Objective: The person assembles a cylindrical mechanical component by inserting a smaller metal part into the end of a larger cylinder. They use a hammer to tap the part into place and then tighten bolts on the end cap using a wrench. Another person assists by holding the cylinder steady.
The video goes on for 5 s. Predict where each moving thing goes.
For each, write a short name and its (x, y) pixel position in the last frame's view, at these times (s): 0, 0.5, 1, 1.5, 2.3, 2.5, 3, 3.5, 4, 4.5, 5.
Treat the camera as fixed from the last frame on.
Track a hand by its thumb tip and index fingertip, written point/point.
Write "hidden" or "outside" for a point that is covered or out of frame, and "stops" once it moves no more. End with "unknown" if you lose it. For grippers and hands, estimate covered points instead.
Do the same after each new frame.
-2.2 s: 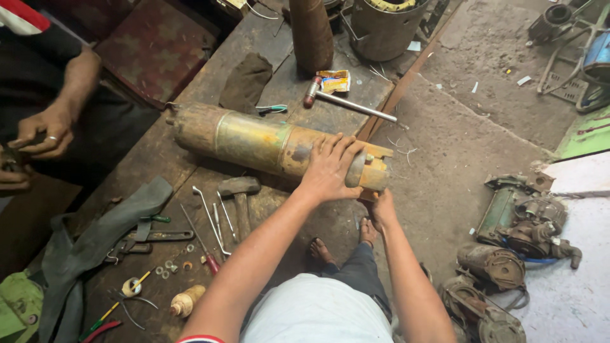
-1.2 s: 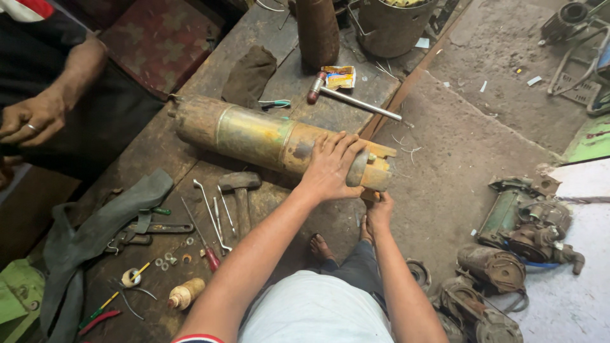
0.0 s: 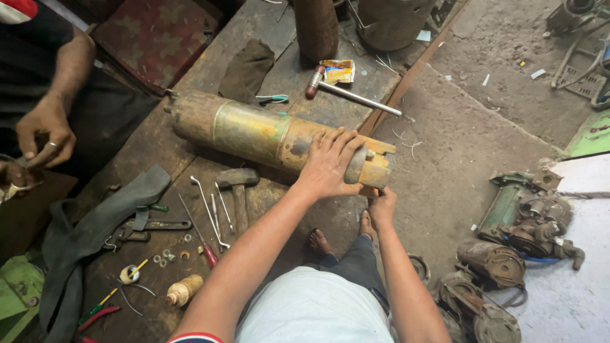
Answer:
long silver offset ring spanner: (209, 212) (209, 212) (209, 212) (209, 212) (209, 212) (209, 212) (209, 212) (203, 194) (254, 216) (375, 248) (403, 203)
left hand: (360, 189)/(358, 138) (359, 188)/(357, 138) (359, 189)/(358, 138) (359, 188)/(356, 138) (360, 189)/(361, 136) (360, 189)/(359, 138) (310, 180)/(302, 160) (211, 192)/(209, 195) (268, 208)/(268, 202) (366, 216)/(370, 206) (355, 194)/(370, 150)
right hand: (368, 191)/(366, 184) (367, 189)/(368, 181) (362, 192)/(365, 183) (362, 191)/(365, 182) (359, 191)/(367, 180) (361, 190)/(368, 179) (386, 194)/(396, 179) (391, 182)/(400, 167) (323, 229)/(318, 216) (394, 248)/(389, 226) (396, 195)/(391, 198)

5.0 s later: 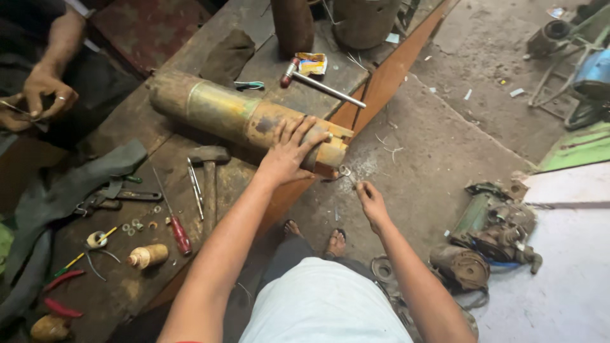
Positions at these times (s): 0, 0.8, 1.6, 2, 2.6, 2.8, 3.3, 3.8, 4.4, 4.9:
large rusty yellow metal cylinder: (250, 120) (254, 113) (257, 109) (258, 114) (259, 107) (257, 115) stops
long silver offset ring spanner: (362, 193) (354, 168) (315, 202) (346, 181) (319, 202) (330, 202) (337, 203) (317, 208) (343, 193) (321, 208)
left hand: (312, 178)/(326, 134) (316, 172)/(329, 127) (321, 167)/(331, 121) (327, 164)/(333, 124) (328, 160)/(336, 129) stops
right hand: (359, 186)/(355, 190) (346, 164)/(344, 159) (326, 180)/(325, 177) (343, 173)/(340, 171) (333, 173)/(329, 177) (336, 179)/(333, 178) (339, 185)/(337, 184) (332, 180)/(329, 176) (342, 181)/(338, 177) (333, 179)/(329, 178)

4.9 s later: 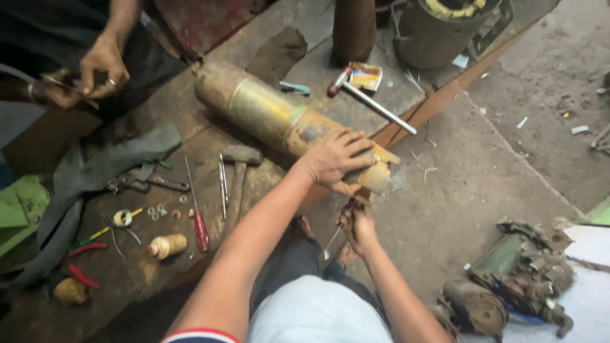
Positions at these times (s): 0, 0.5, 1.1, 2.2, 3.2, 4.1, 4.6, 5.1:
long silver offset ring spanner: (339, 229) (364, 208) (338, 229) (356, 223) (362, 207) (355, 215) (339, 230) (364, 204)
right hand: (356, 198)/(351, 197) (368, 194)/(368, 182) (358, 205)/(354, 207) (359, 205)/(357, 206) (365, 192)/(362, 186) (361, 199)/(358, 192) (351, 205)/(350, 207) (365, 190)/(360, 182)

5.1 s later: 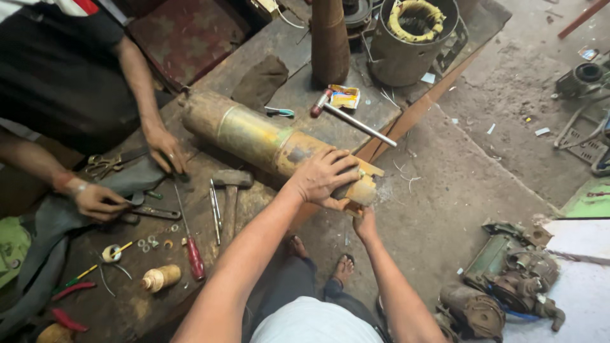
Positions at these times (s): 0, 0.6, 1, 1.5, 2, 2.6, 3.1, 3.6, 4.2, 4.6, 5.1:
long silver offset ring spanner: (356, 222) (335, 249) (357, 222) (342, 243) (341, 237) (359, 219) (331, 245) (359, 224) (349, 249) (361, 221) (334, 252)
right hand: (355, 208)/(349, 201) (348, 221)/(344, 224) (354, 208)/(350, 201) (350, 220)/(345, 219) (345, 212)/(342, 211) (356, 202)/(352, 194) (343, 217)/(341, 220) (356, 213)/(354, 203) (356, 220)/(351, 223) (355, 205)/(352, 196) (348, 218)/(347, 223)

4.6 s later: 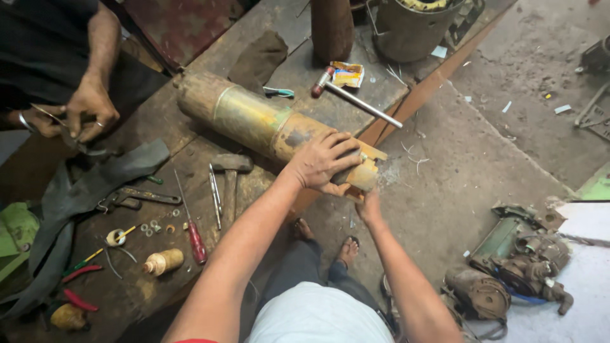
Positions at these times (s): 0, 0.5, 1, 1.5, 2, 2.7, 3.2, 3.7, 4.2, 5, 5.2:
large rusty yellow metal cylinder: (277, 131) (279, 135) (280, 132) (279, 135) (280, 132) (283, 115) (284, 129) (281, 133) (283, 129) (278, 134) (270, 131)
long silver offset ring spanner: (361, 208) (332, 239) (363, 209) (331, 240) (347, 231) (330, 225) (365, 207) (330, 239) (369, 205) (403, 223) (431, 174)
left hand: (346, 190)/(357, 160) (345, 190)/(358, 160) (347, 191)/(358, 161) (341, 194)/(357, 161) (347, 193)/(353, 144) (329, 190)/(341, 132) (332, 191)/(340, 131) (329, 191)/(340, 134) (330, 192)/(340, 133) (339, 191)/(336, 134) (350, 187)/(340, 134)
right hand: (355, 192)/(353, 183) (347, 206)/(346, 210) (359, 195)/(357, 182) (345, 207)/(341, 211) (351, 204)/(343, 204) (345, 208)/(343, 211) (364, 194)/(360, 181) (350, 210)/(347, 215) (361, 194)/(359, 182) (398, 208)/(394, 212) (395, 183)/(399, 177)

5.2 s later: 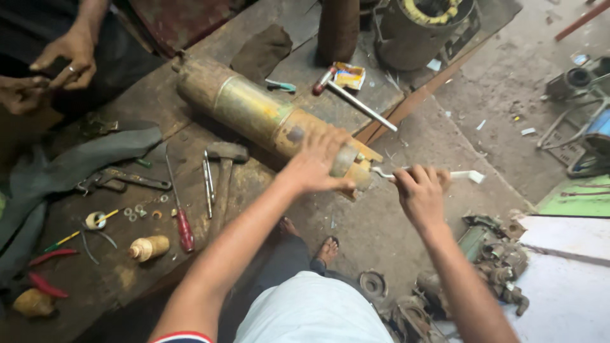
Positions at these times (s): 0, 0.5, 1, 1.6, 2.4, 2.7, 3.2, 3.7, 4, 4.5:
large rusty yellow metal cylinder: (277, 125) (272, 121) (275, 122) (292, 125) (294, 127) (288, 131) (271, 130) (270, 128) (266, 129) (265, 122)
long silver offset ring spanner: (427, 176) (389, 132) (445, 148) (449, 155) (451, 149) (416, 149) (386, 142) (396, 138) (393, 141) (386, 130)
left hand: (353, 184)/(347, 132) (357, 175)/(352, 141) (364, 165)/(365, 158) (377, 166)/(375, 156) (373, 169)/(372, 159) (365, 157)/(369, 142) (365, 168)/(353, 139) (368, 169)/(349, 135) (364, 171)/(350, 135) (361, 161)/(344, 129)
right hand: (393, 183)/(397, 178) (377, 152)/(377, 146) (431, 143)/(436, 145) (435, 158)/(438, 160) (426, 163)/(424, 155) (403, 164)/(391, 159) (384, 156)/(382, 156) (387, 159)/(388, 151) (387, 154)/(381, 148) (378, 148)/(380, 142)

